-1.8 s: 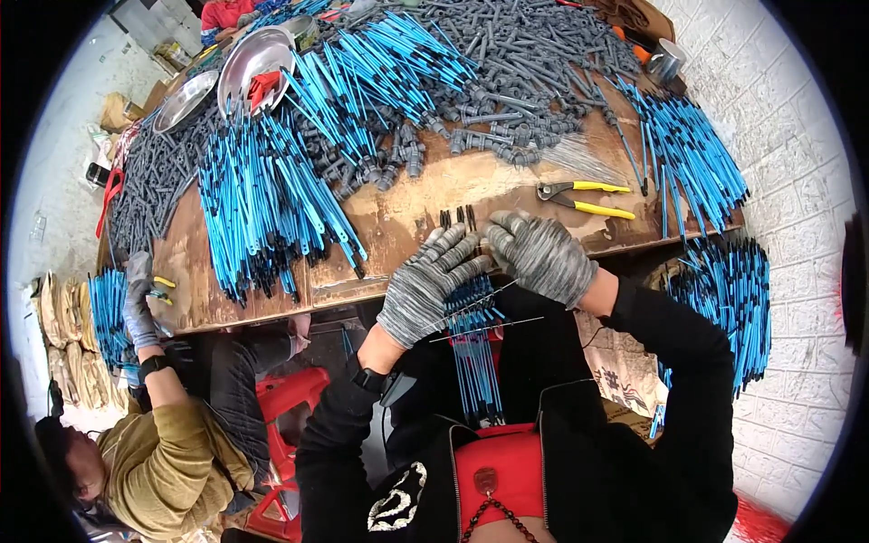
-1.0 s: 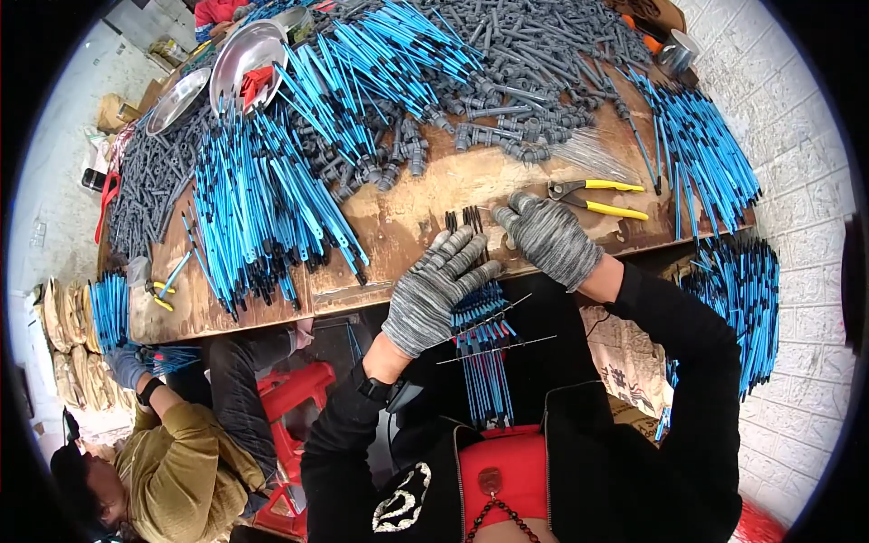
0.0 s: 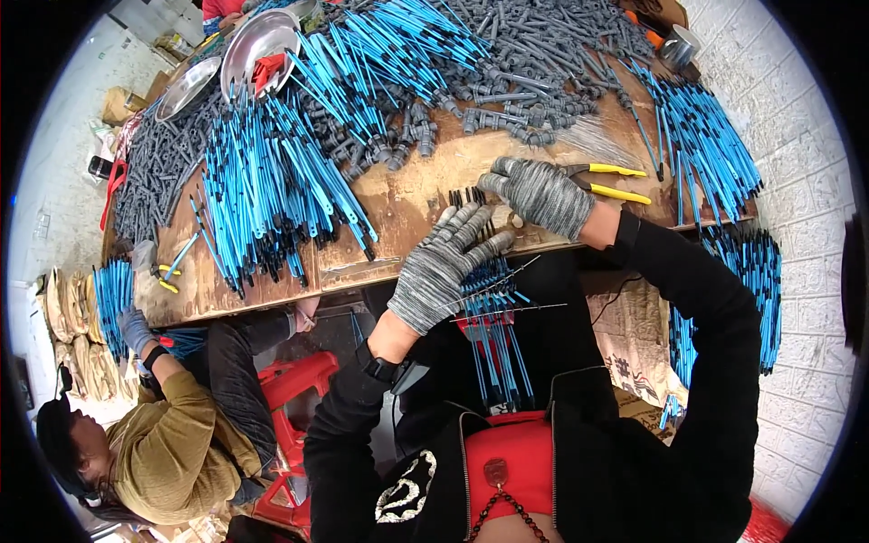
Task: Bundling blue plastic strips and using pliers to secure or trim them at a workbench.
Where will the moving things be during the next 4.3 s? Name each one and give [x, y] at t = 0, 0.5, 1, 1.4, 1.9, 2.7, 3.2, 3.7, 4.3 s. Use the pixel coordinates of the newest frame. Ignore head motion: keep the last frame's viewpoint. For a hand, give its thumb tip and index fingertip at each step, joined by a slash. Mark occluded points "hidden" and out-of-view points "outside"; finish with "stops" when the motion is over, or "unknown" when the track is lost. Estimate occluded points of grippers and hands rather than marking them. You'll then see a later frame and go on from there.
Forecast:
left hand: [487, 265]/[511, 233] [488, 265]/[512, 231] [497, 275]/[515, 234] [501, 281]/[510, 231] [487, 269]/[512, 232] [492, 279]/[513, 234] stops
right hand: [503, 193]/[485, 182] [504, 192]/[487, 184] [504, 188]/[490, 182] [492, 186]/[477, 180] [495, 190]/[477, 185] [494, 193]/[480, 184] [490, 194]/[474, 184] [495, 190]/[485, 181] [538, 253]/[501, 205]

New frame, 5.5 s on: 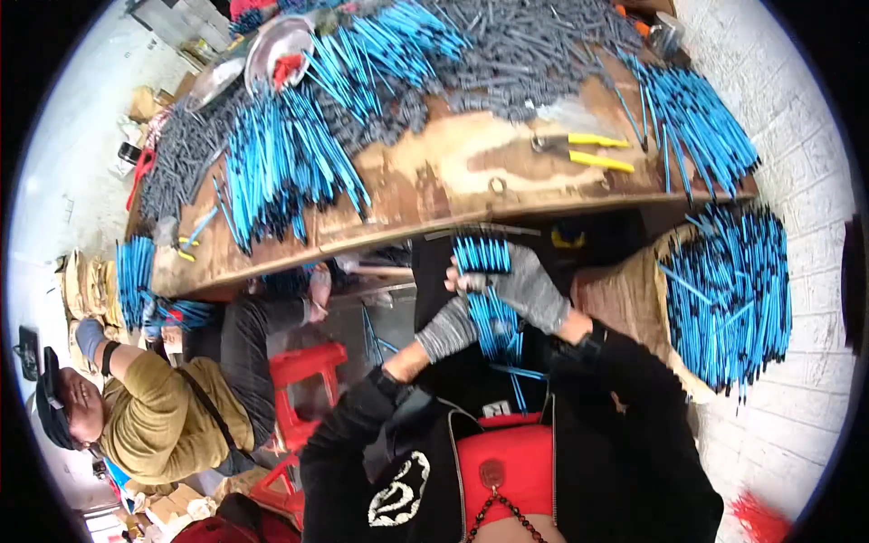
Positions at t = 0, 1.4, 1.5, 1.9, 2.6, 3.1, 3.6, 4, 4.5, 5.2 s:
bundle of blue plastic strips: [489, 299] [485, 290] [483, 287] [483, 286] [486, 286] [483, 286] [483, 293] [481, 281] [482, 300] [478, 302]
left hand: [496, 321]/[499, 298] [424, 228]/[424, 206] [420, 223]/[423, 201] [422, 219]/[424, 194] [435, 227]/[439, 205] [433, 229]/[437, 206] [450, 242]/[437, 212] [448, 232]/[437, 208] [443, 248]/[432, 220] [437, 256]/[434, 229]
right hand: [471, 284]/[462, 261] [471, 272]/[458, 261] [470, 267]/[457, 256] [470, 267]/[457, 255] [472, 266]/[458, 255] [468, 266]/[457, 254] [463, 274]/[455, 262] [473, 261]/[479, 238] [477, 280]/[481, 253] [472, 281]/[480, 253]

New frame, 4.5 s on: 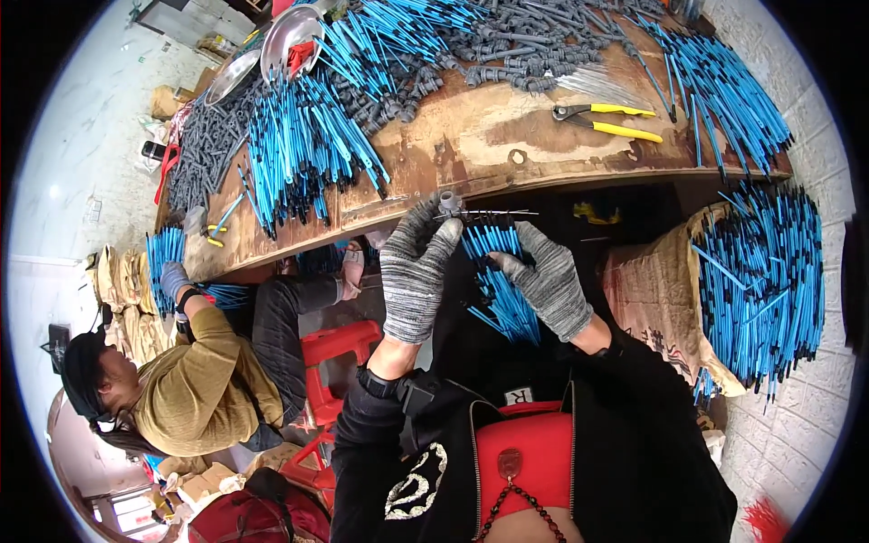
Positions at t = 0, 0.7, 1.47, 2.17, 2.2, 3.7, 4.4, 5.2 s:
bundle of blue plastic strips: [501, 278] [497, 280] [496, 277] [480, 279] [480, 279] [495, 302] [496, 325] [506, 301]
gray plastic hub: [448, 204] [447, 210] [447, 203] [435, 204] [434, 205] [451, 245] [456, 256] [468, 244]
left hand: [457, 226]/[446, 198] [452, 234]/[449, 206] [445, 225]/[443, 196] [431, 226]/[433, 199] [430, 228]/[432, 201] [442, 264]/[457, 231] [482, 299]/[469, 264] [479, 267]/[478, 226]
right hand: [495, 258]/[501, 231] [491, 259]/[500, 230] [487, 260]/[490, 228] [473, 255]/[468, 233] [472, 256]/[467, 236] [481, 286]/[473, 286] [478, 304]/[472, 289] [507, 291]/[506, 273]

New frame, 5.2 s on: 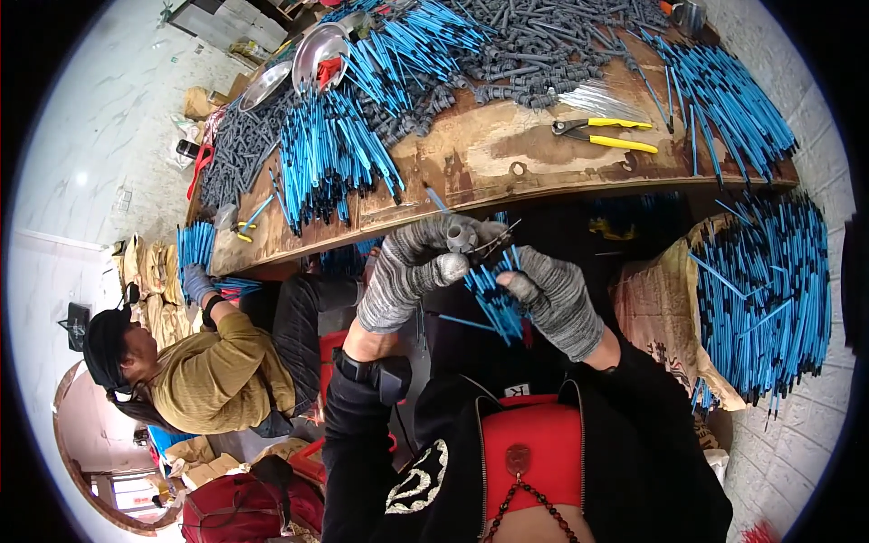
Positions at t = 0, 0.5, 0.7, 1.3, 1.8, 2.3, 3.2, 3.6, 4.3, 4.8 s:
bundle of blue plastic strips: [494, 292] [478, 291] [478, 287] [475, 276] [473, 295] [478, 303] [418, 341] [379, 379] [414, 357] [445, 341]
gray plastic hub: [459, 238] [449, 230] [444, 224] [446, 221] [445, 234] [443, 239] [368, 297] [327, 365] [343, 343] [390, 308]
left hand: [466, 257]/[470, 223] [457, 246]/[461, 225] [454, 239]/[453, 220] [453, 236]/[451, 217] [454, 255]/[464, 225] [465, 252]/[462, 229] [388, 305]/[385, 294] [361, 370]/[351, 348] [379, 339]/[369, 333] [437, 317]/[421, 306]
right hand: [498, 284]/[500, 269] [477, 284]/[489, 267] [480, 280]/[485, 257] [481, 265]/[489, 241] [473, 286]/[478, 269] [471, 287]/[475, 271] [416, 333]/[417, 327] [390, 368]/[387, 357] [484, 306]/[488, 292] [606, 148]/[608, 117]

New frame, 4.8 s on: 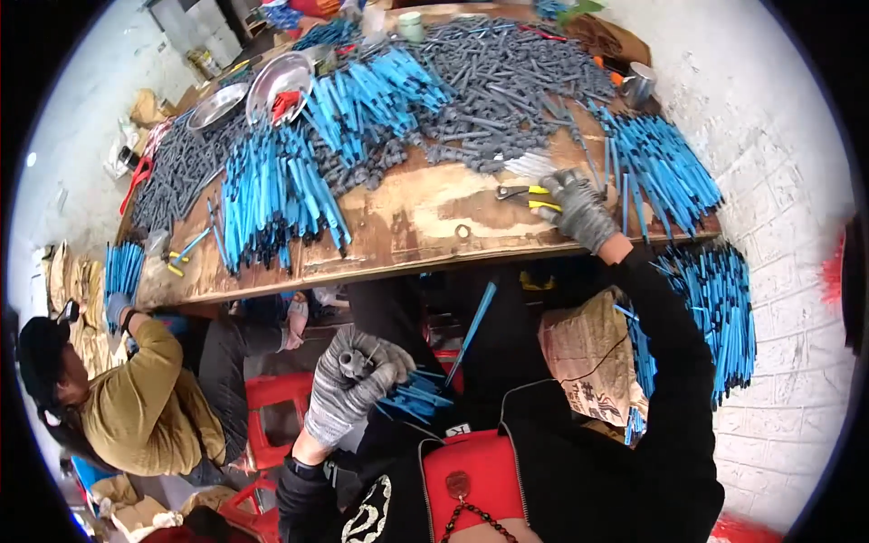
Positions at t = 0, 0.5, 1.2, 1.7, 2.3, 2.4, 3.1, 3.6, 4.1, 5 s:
bundle of blue plastic strips: [409, 394] [422, 374] [424, 369] [431, 372] [440, 376] [440, 382] [433, 395] [422, 391] [413, 372] [412, 379]
gray plastic hub: [353, 362] [400, 331] [405, 326] [406, 329] [416, 340] [421, 349] [420, 354] [411, 350] [392, 330] [391, 342]
yellow-handled pliers: [532, 197] [525, 247] [463, 329] [475, 311] [476, 324] [479, 333] [494, 374] [476, 368] [456, 322] [459, 352]
left hand: [401, 371]/[384, 360] [427, 343]/[420, 334] [436, 339]/[424, 328] [437, 338]/[426, 329] [446, 356]/[435, 337] [453, 365]/[443, 341] [453, 391]/[455, 347] [448, 385]/[452, 333] [439, 359]/[434, 319] [429, 381]/[429, 337]
right hand: [546, 210]/[551, 182] [512, 275]/[506, 259] [435, 321]/[442, 305] [492, 309]/[467, 277] [496, 322]/[464, 291] [505, 335]/[474, 302] [495, 370]/[476, 326] [507, 388]/[483, 370] [480, 353]/[476, 319] [461, 366]/[470, 380]

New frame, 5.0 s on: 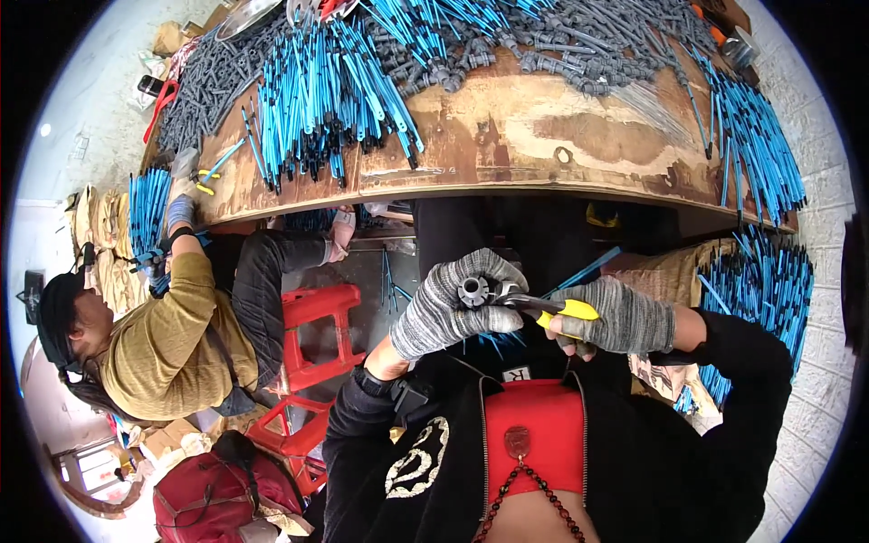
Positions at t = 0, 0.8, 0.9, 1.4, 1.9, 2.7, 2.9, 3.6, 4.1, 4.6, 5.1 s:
bundle of blue plastic strips: [494, 337] [506, 351] [516, 347] [483, 323] [495, 324] [496, 332] [498, 339] [498, 320] stops
gray plastic hub: [472, 289] [496, 302] [502, 301] [429, 279] [457, 274] [464, 276] [467, 288] [482, 294] [479, 273] [472, 268] [467, 268]
yellow-handled pliers: [550, 308] [583, 314] [587, 307] [550, 289] [549, 289] [550, 281] [555, 307] [562, 340] [562, 307] [559, 277] [555, 288]
left hand: [516, 342]/[519, 287] [535, 360]/[539, 306] [539, 353]/[539, 302] [487, 306]/[469, 270] [516, 321]/[494, 267] [520, 328]/[501, 264] [513, 339]/[500, 266] [520, 350]/[522, 270] [527, 342]/[522, 273] [529, 321]/[512, 259] [521, 318]/[508, 266]
right hand: [549, 325]/[552, 339] [579, 339]/[602, 330] [586, 330]/[603, 309] [556, 314]/[547, 294] [571, 309]/[539, 260] [586, 277]/[549, 235] [574, 337]/[548, 285] [576, 378]/[554, 348] [575, 348]/[568, 303] [574, 329]/[570, 278] [564, 305]/[567, 268]

